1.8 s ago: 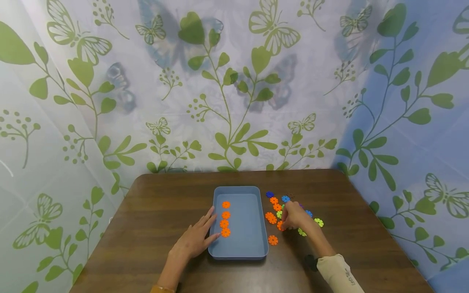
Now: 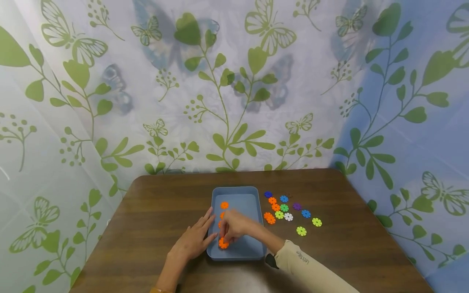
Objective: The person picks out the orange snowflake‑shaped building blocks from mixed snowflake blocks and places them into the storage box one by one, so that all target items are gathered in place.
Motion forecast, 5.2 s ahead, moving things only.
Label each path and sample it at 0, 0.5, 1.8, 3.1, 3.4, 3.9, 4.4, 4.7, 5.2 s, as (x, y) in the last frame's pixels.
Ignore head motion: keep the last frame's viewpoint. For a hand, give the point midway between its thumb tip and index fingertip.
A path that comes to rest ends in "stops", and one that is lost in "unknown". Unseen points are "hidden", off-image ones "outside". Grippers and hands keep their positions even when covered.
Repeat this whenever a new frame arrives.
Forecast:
orange snowflake block: (271, 220) (271, 220) (271, 220) (271, 220) (272, 221) (272, 220) (272, 221) (272, 215) (266, 201)
right hand: (227, 241) (226, 246) (236, 224) (274, 213) (274, 218) (274, 221) (276, 219) (276, 213) (269, 199)

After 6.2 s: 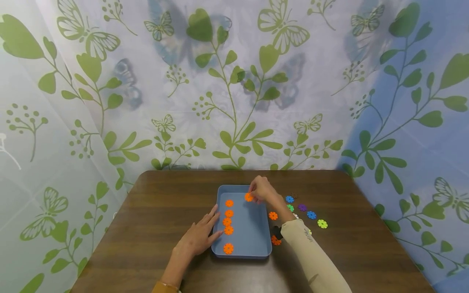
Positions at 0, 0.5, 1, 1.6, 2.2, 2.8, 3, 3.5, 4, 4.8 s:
right hand: (254, 195) (252, 200) (252, 201) (252, 200) (254, 193) (270, 197) (273, 204) (275, 215) stops

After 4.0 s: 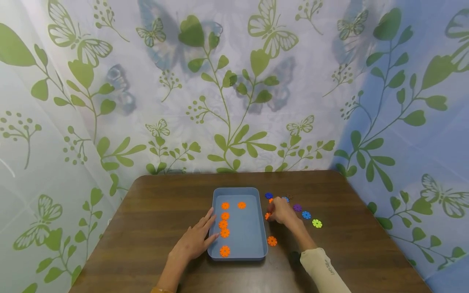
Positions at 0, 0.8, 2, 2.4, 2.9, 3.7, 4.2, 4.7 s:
orange snowflake block: (268, 216) (269, 216) (245, 205) (241, 210) (242, 213) stops
right hand: (272, 216) (273, 218) (249, 202) (246, 207) (247, 210) (247, 206) (264, 210) (276, 238)

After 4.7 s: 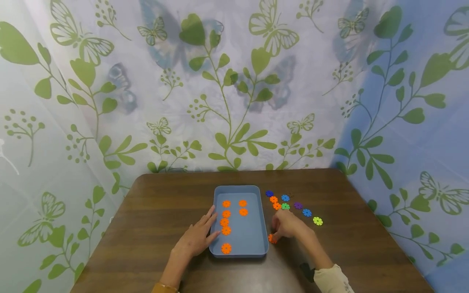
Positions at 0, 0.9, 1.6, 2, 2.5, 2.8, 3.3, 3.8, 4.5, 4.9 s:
orange snowflake block: (272, 238) (272, 238) (275, 232) (276, 224) (268, 206) (262, 200) (248, 199) (238, 207) (242, 219) (243, 220)
right hand: (277, 236) (278, 241) (279, 230) (280, 222) (271, 205) (264, 198) (251, 198) (241, 206) (247, 213) (249, 215)

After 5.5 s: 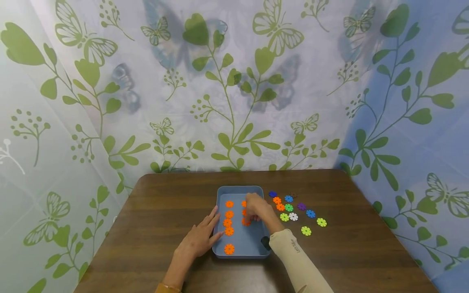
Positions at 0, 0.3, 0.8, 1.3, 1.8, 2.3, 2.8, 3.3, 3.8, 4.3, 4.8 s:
orange snowflake block: (280, 207) (280, 207) (280, 207) (280, 207) (280, 207) (280, 208) (281, 208) (281, 208) (281, 208) (278, 199) (260, 200)
right hand: (250, 219) (251, 215) (248, 207) (261, 181) (277, 195) (284, 203) (284, 205) (284, 205) (284, 205) (281, 197) (264, 199)

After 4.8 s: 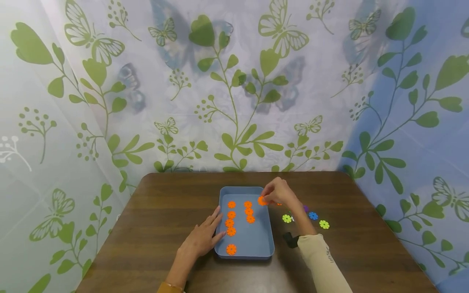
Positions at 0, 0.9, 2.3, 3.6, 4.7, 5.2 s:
orange snowflake block: (262, 201) (248, 222) (252, 226) stops
right hand: (266, 200) (251, 221) (255, 222) (282, 201) (284, 204) (278, 195)

